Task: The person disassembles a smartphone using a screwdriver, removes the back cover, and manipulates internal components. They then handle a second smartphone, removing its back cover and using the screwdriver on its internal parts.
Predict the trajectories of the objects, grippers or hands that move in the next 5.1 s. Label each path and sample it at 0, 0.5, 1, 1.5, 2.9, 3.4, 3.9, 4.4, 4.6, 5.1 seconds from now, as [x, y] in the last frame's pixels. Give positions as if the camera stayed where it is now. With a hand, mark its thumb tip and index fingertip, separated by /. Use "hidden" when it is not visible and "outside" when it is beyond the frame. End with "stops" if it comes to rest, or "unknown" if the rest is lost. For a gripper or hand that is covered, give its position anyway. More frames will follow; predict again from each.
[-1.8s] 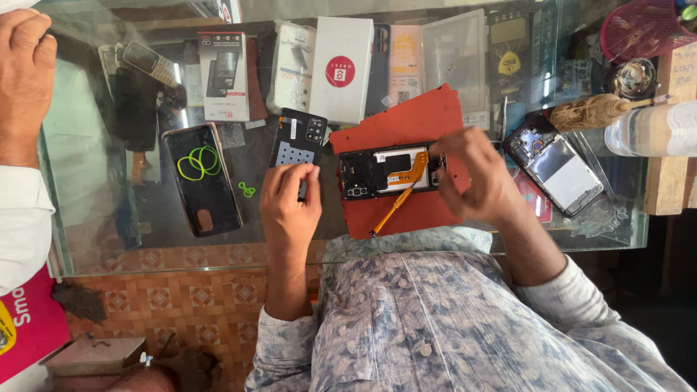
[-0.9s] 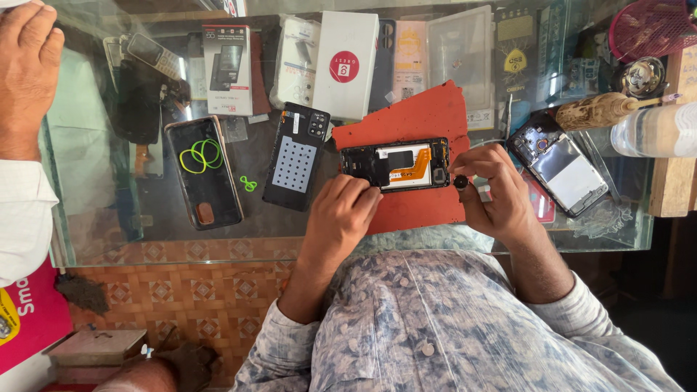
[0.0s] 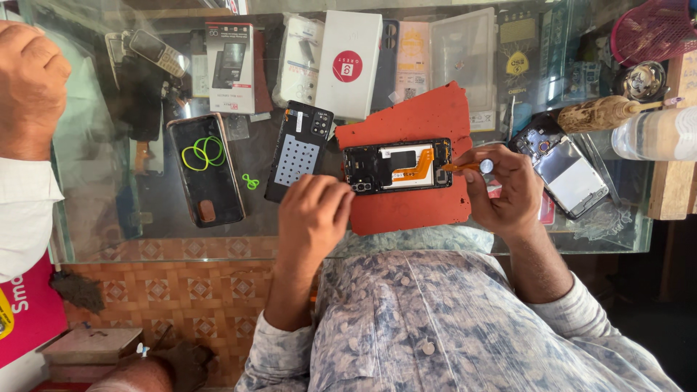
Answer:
orange precision screwdriver: [468, 167] [494, 131] [482, 127] [480, 130] [478, 138] [477, 137] [470, 137] [470, 135] [481, 126] [503, 125]
left hand: [351, 192]/[345, 191] [377, 200]/[376, 196] [387, 196]/[381, 181] [388, 197]/[381, 183] [390, 198]/[381, 185] [389, 197]/[381, 185] [388, 196]/[380, 183] [389, 195]/[381, 182] [391, 191]/[384, 179] [443, 149]/[438, 144]
right hand: [472, 166]/[485, 155] [490, 141]/[518, 116] [476, 135]/[509, 119] [465, 138]/[499, 120] [464, 144]/[500, 133] [464, 144]/[500, 131] [452, 140]/[477, 128] [465, 147]/[486, 132] [460, 131]/[503, 111] [484, 134]/[536, 111]

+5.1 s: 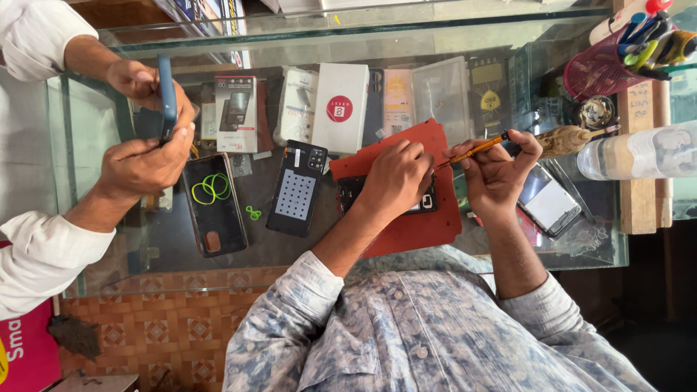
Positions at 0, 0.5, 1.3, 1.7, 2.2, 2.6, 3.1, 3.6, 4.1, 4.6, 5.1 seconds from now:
orange precision screwdriver: [478, 148] [484, 143] [493, 141] [493, 140] [490, 141] [491, 141] [491, 140] [491, 141] [487, 144] [473, 197] [473, 195]
left hand: [428, 172]/[423, 168] [429, 162]/[424, 161] [428, 171]/[424, 160] [420, 164]/[420, 158] [421, 159]/[421, 160] [425, 159]/[422, 160] [424, 163]/[419, 157] [335, 159]/[332, 151] [288, 207]/[291, 190] [313, 202]/[313, 183] [355, 215]/[335, 173]
right hand: [463, 158]/[504, 135] [468, 153]/[513, 132] [474, 150]/[523, 127] [474, 150]/[523, 127] [473, 150]/[522, 127] [473, 150]/[521, 127] [474, 150]/[522, 125] [474, 150]/[524, 126] [471, 151]/[519, 129] [461, 202]/[495, 190] [460, 201]/[492, 191]

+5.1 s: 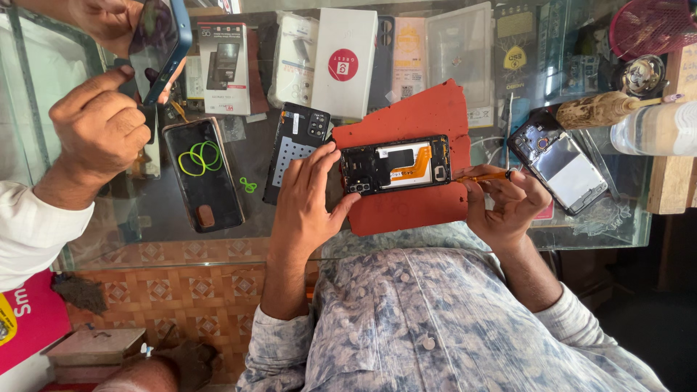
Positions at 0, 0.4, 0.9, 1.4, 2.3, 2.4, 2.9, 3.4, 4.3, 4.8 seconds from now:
orange precision screwdriver: [487, 176] [484, 172] [470, 165] [475, 165] [460, 168] [462, 167] [468, 166] [471, 166] stops
left hand: [358, 195]/[336, 149] [361, 202]/[331, 145] [380, 179]/[377, 163] [365, 170]/[358, 170] [360, 192]/[355, 185] [373, 195]/[370, 190] [375, 194]/[368, 196] [288, 180]/[281, 159] [304, 175]/[295, 170] [373, 200]/[374, 195]
right hand: [471, 182]/[510, 173] [468, 175]/[510, 165] [454, 174]/[494, 154] [460, 174]/[501, 156] [446, 179]/[483, 157] [449, 178]/[485, 157] [453, 176]/[491, 154] [457, 174]/[496, 152] [458, 175]/[497, 153] [463, 173]/[501, 154]

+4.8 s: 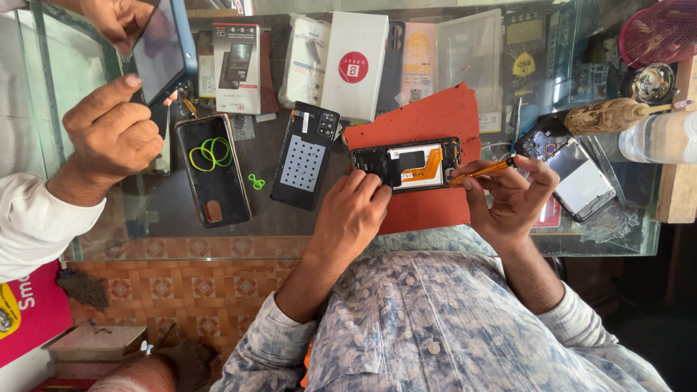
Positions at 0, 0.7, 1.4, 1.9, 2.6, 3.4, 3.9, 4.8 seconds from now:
opened black smartphone with orange flex cable: [406, 167] [407, 165] [410, 166] [381, 172] [381, 157] [385, 155] [402, 165] [421, 177]
orange precision screwdriver: [487, 169] [444, 172] [501, 129] [499, 140] stops
left hand: [381, 200]/[383, 196] [372, 202]/[355, 151] [410, 196]/[384, 158] [363, 162]/[367, 126] [404, 150]/[344, 108] [416, 154]/[356, 114] [428, 169]/[381, 109] [447, 196]/[406, 129]
right hand: [472, 177]/[512, 159] [437, 184]/[470, 160] [488, 161]/[492, 146] [415, 198]/[389, 175] [420, 200]/[408, 185] [425, 203]/[415, 183] [431, 182]/[435, 150] [466, 182]/[455, 161]

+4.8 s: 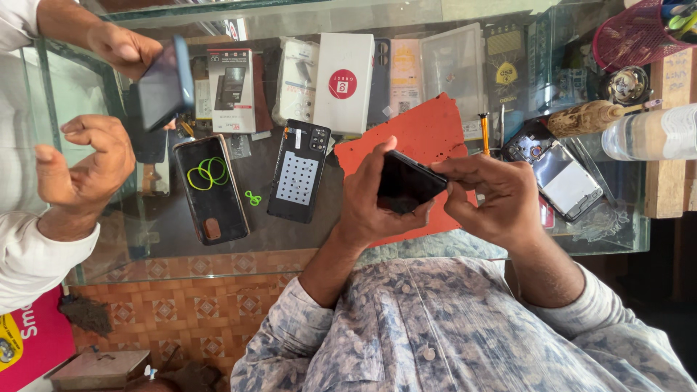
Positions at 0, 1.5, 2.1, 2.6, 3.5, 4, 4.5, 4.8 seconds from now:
opened black smartphone with orange flex cable: [408, 183] [436, 187] [378, 172] [375, 181] [376, 158] stops
orange precision screwdriver: [485, 139] [485, 139] [485, 139] [485, 139] [499, 148] [435, 201] [425, 205] [433, 199]
left hand: [435, 201]/[390, 138] [435, 199]/[401, 152] [380, 165]/[326, 136] [350, 170]/[349, 101] [350, 157]/[345, 90] [356, 151]/[344, 111] [355, 140]/[343, 110] [352, 135]/[340, 107]
right hand: [453, 186]/[440, 166] [497, 189]/[489, 176] [443, 208]/[436, 194] [477, 192]/[478, 198] [485, 156]/[500, 146] [425, 208]/[465, 192] [416, 211]/[441, 204] [424, 203]/[452, 196]

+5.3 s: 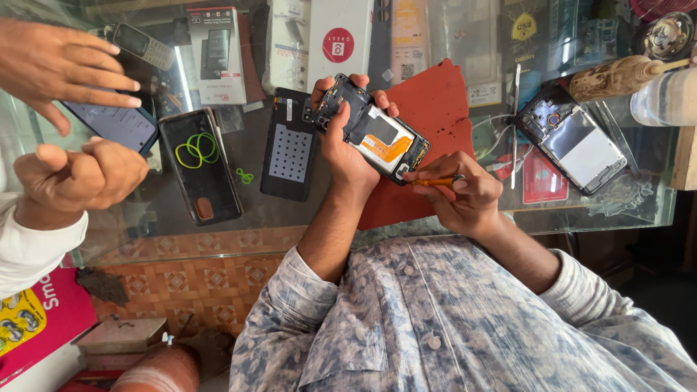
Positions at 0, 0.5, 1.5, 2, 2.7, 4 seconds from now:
orange precision screwdriver: [435, 182] [435, 186] [431, 177] [458, 165] [450, 162] [408, 183]
right hand: [419, 185]/[457, 181] [423, 193]/[451, 185] [422, 192]/[455, 170] [442, 174]/[478, 156] [439, 176]/[476, 147] [421, 185]/[426, 181]

